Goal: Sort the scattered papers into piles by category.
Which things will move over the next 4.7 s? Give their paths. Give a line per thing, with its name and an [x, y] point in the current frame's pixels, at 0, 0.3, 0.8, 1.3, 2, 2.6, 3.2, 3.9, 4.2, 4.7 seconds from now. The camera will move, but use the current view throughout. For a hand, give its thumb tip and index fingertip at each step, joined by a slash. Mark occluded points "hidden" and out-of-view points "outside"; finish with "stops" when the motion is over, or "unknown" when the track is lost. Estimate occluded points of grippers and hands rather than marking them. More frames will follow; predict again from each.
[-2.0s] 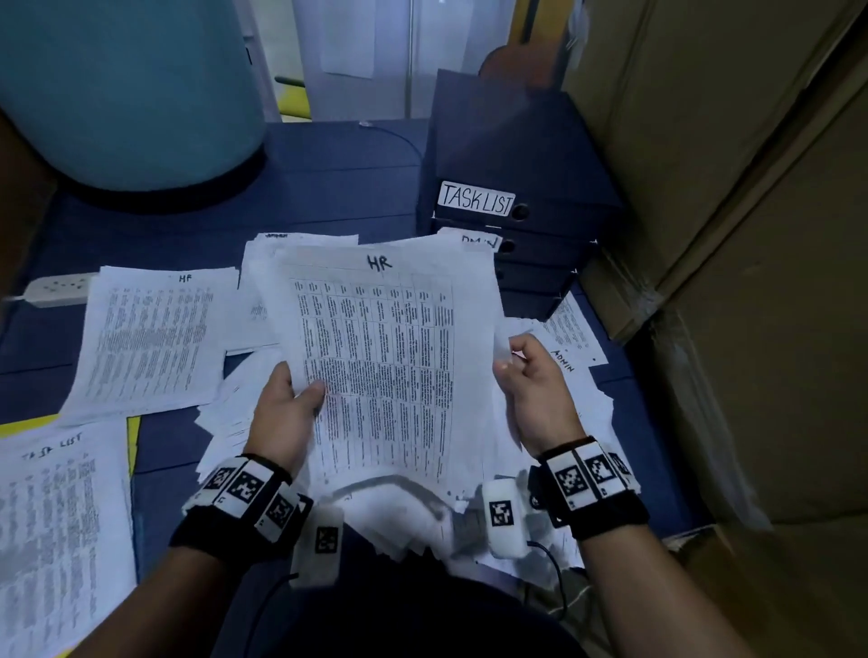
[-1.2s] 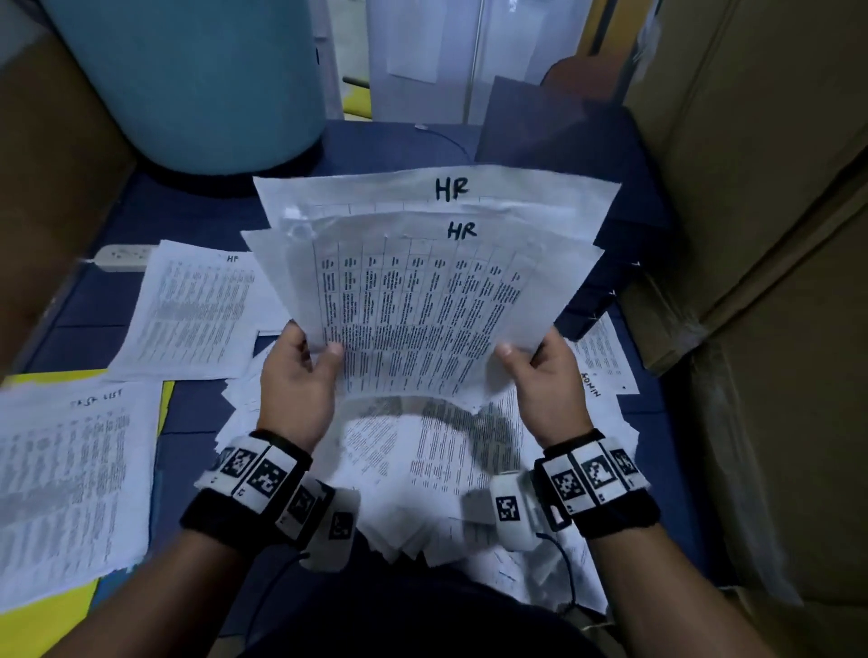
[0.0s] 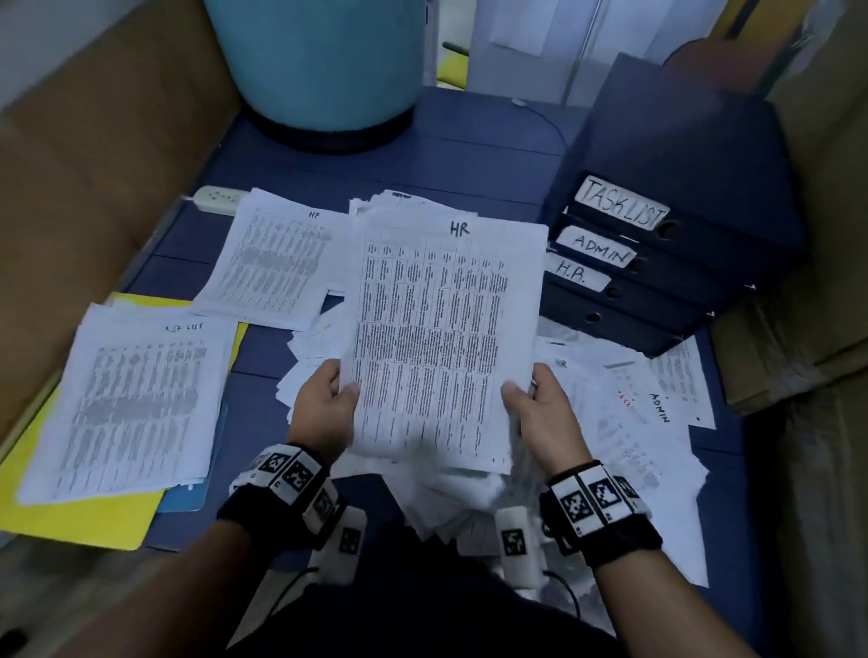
bunch of printed sheets marked HR: [437, 339] [336, 310] [257, 243] [267, 257] stops
printed HR sheets with punch holes: [576, 407] [576, 407] [576, 407] [576, 407] [576, 407] [539, 430] [487, 410] [510, 392] [465, 378] [387, 352]
left hand: [350, 382]/[358, 382] [260, 355]/[263, 349] [174, 337]/[170, 313] [229, 338]/[232, 320] [462, 426]/[466, 400] [470, 447]/[461, 409] [413, 402]/[422, 384] [386, 376]/[375, 345] [401, 364]/[399, 339] [322, 345]/[321, 326]
right hand: [498, 379]/[500, 377] [396, 389]/[390, 371] [315, 291]/[313, 290] [331, 312]/[340, 321] [566, 469]/[591, 468] [623, 469]/[607, 477] [555, 453]/[560, 457] [581, 444]/[572, 439] [539, 421]/[530, 419] [475, 448]/[516, 443]

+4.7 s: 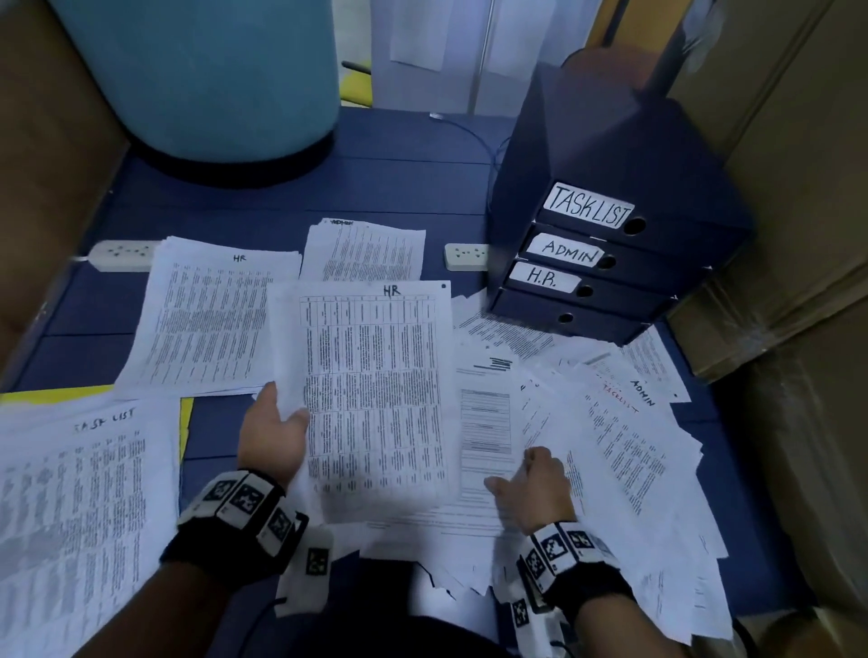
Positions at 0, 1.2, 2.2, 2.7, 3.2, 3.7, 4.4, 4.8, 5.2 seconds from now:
printed HR sheets with punch holes: [369, 396] [370, 423] [262, 416] [303, 400] [326, 360] hidden hidden hidden hidden
printed sheets marked H.R.: hidden hidden [443, 449] [537, 367] [513, 319] [397, 363] [535, 321] [429, 369] [449, 375]
left hand: [299, 407]/[290, 384] [292, 439]/[289, 417] [194, 462]/[196, 438] [225, 431]/[194, 381] [255, 388]/[298, 365] [303, 366]/[313, 374] [295, 377]/[288, 338] [322, 366]/[327, 347] [365, 402]/[347, 299]
right hand: [486, 479]/[524, 462] [469, 454]/[453, 453] [523, 467]/[522, 466] [626, 412]/[615, 421] [599, 372]/[592, 377] [492, 394]/[489, 395] [600, 393]/[602, 388] [516, 404]/[511, 405] [500, 397]/[506, 395]

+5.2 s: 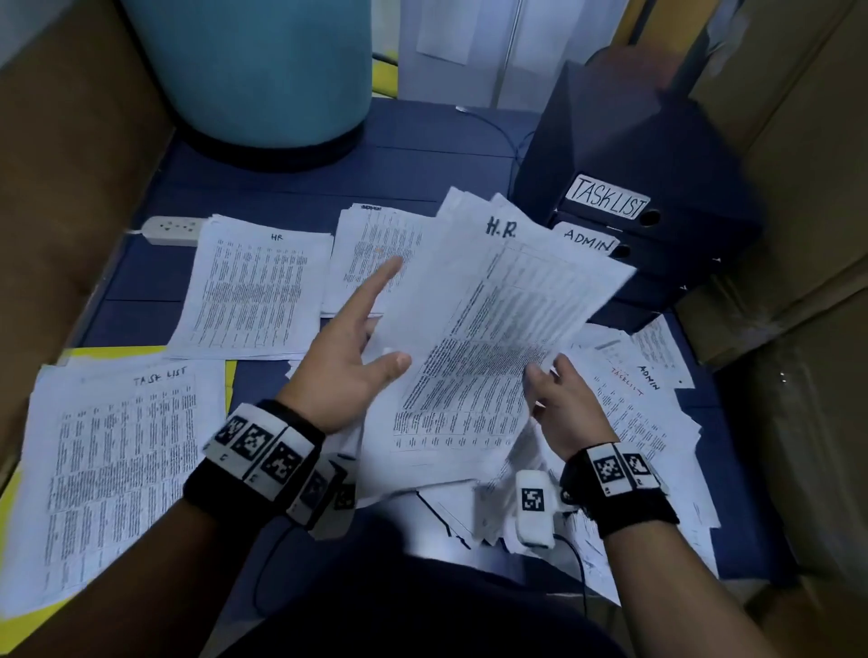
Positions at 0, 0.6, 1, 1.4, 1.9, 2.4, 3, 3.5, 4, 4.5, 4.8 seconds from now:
printed sheets marked H.R.: [475, 346] [440, 357] [412, 324] [315, 302] [261, 287] stops
printed ADMIN sheets numbered 2: hidden hidden hidden [513, 385] [513, 385] [513, 385] [513, 385] [482, 415] [502, 421] [477, 390] [475, 398]
left hand: [409, 355]/[401, 265] [361, 386]/[354, 360] [328, 373]/[331, 361] [228, 353]/[218, 336] [232, 383]/[225, 365] [352, 367]/[361, 354] [421, 426]/[414, 390] [422, 439]/[413, 389] [417, 436]/[411, 391] [412, 388]/[415, 365] [409, 380]/[410, 368]
right hand: [521, 366]/[525, 365] [489, 396]/[493, 369] [465, 355]/[460, 334] [373, 338]/[366, 329] [295, 314]/[309, 317] [437, 346]/[444, 357] [515, 461]/[548, 456] [529, 454]/[541, 454] [577, 447]/[572, 452] [558, 399]/[552, 405] [534, 412]/[539, 410]

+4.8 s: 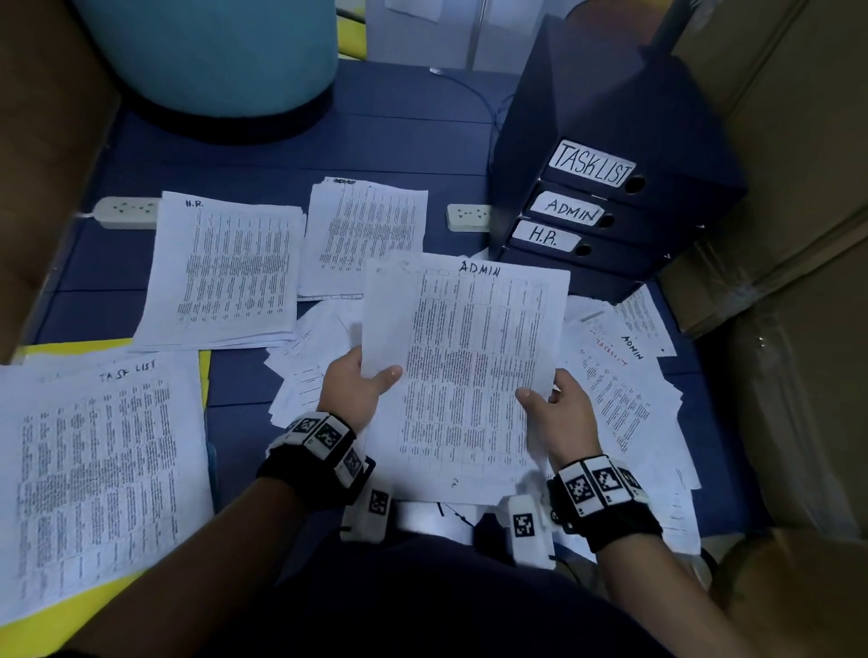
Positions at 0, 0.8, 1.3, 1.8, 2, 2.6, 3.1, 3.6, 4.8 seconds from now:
printed ADMIN sheets numbered 2: [461, 377] [594, 325] [446, 383] [387, 330] [380, 275] [356, 209] [370, 218] stops
printed Admin sheets numbered 1: hidden hidden hidden [462, 395] [462, 395] [462, 395] [462, 395] [462, 395] [457, 361]
left hand: [393, 363]/[394, 350] [358, 347]/[361, 360] [358, 341]/[376, 348] [326, 348]/[324, 321] [318, 318]/[312, 299] [313, 338]/[317, 328] [380, 362]/[385, 348] [404, 410]/[401, 386] [377, 352]/[381, 338]
right hand: [521, 389]/[525, 387] [638, 385]/[637, 382] [530, 387]/[527, 393] [461, 384]/[458, 374] [455, 339]/[446, 329] [397, 257]/[413, 258] [504, 358]/[518, 367] [531, 441]/[539, 439] [523, 377]/[538, 385]

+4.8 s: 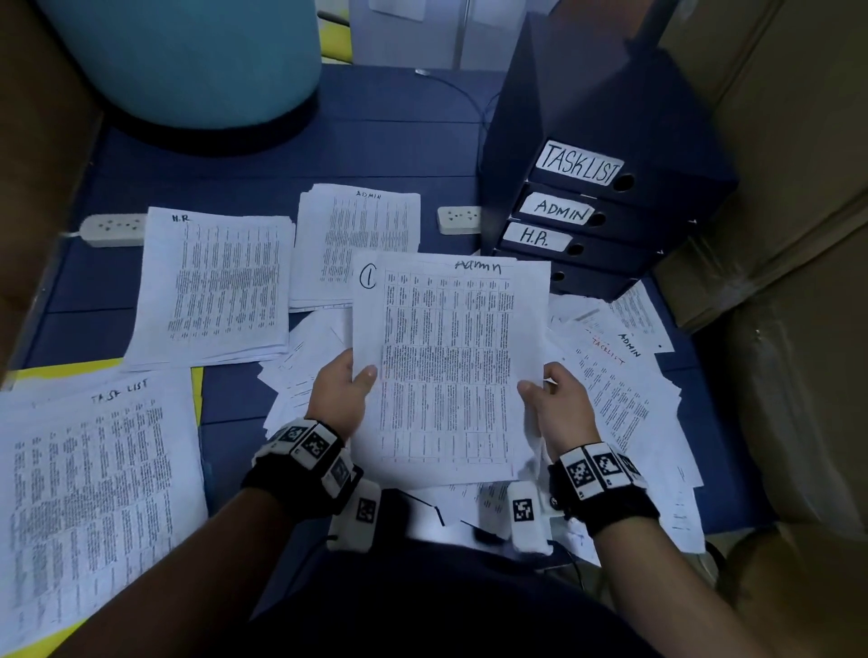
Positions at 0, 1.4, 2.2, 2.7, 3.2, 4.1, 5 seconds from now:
printed Admin sheets numbered 1: [450, 369] [385, 331] [353, 232] [358, 243] [358, 243] hidden hidden
printed ADMIN sheet with punch holes: hidden [474, 418] [474, 418] [474, 418] [461, 423] [370, 222] [357, 248]
left hand: [369, 364]/[372, 349] [331, 358]/[327, 334] [294, 346]/[298, 335] [379, 378]/[384, 360] [402, 424]/[389, 382] [295, 351]/[286, 335] [367, 382]/[374, 364]
right hand: [518, 382]/[533, 391] [458, 378]/[457, 371] [402, 273]/[404, 270] [514, 376]/[522, 388] [514, 441]/[526, 429] [431, 279]/[430, 284] [501, 338]/[512, 346]

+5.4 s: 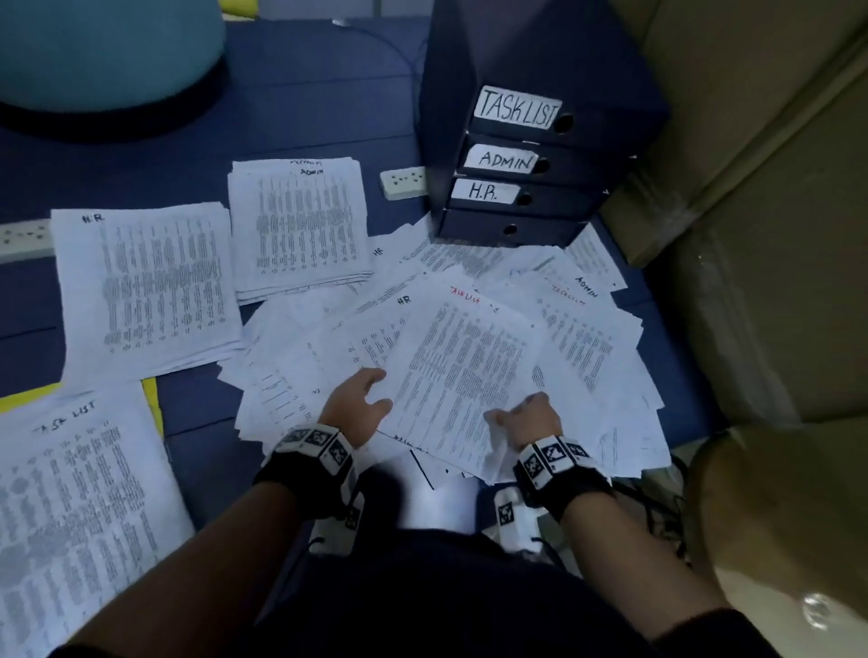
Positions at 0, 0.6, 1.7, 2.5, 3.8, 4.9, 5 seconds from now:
printed sheet with red TASKLIST heading: [454, 373] [483, 379] [498, 363] [451, 333] hidden hidden hidden
printed sheet with red TASKLIST heading: [580, 336] [580, 336] [594, 322] [501, 359] [463, 377] hidden hidden
printed sheet with red TASKLIST heading: hidden hidden hidden hidden [582, 335] [497, 350] [504, 343]
left hand: [386, 401]/[384, 375] [430, 375]/[397, 386] [424, 375]/[421, 362] [439, 346]/[442, 349] [424, 366]/[406, 342] [443, 344]/[424, 364] [437, 344]/[418, 362]
right hand: [487, 413]/[529, 406] [573, 378]/[588, 376] [663, 321]/[661, 329] [563, 330]/[572, 321] [635, 341]/[630, 338] [549, 336]/[564, 343] [565, 332]/[577, 340]

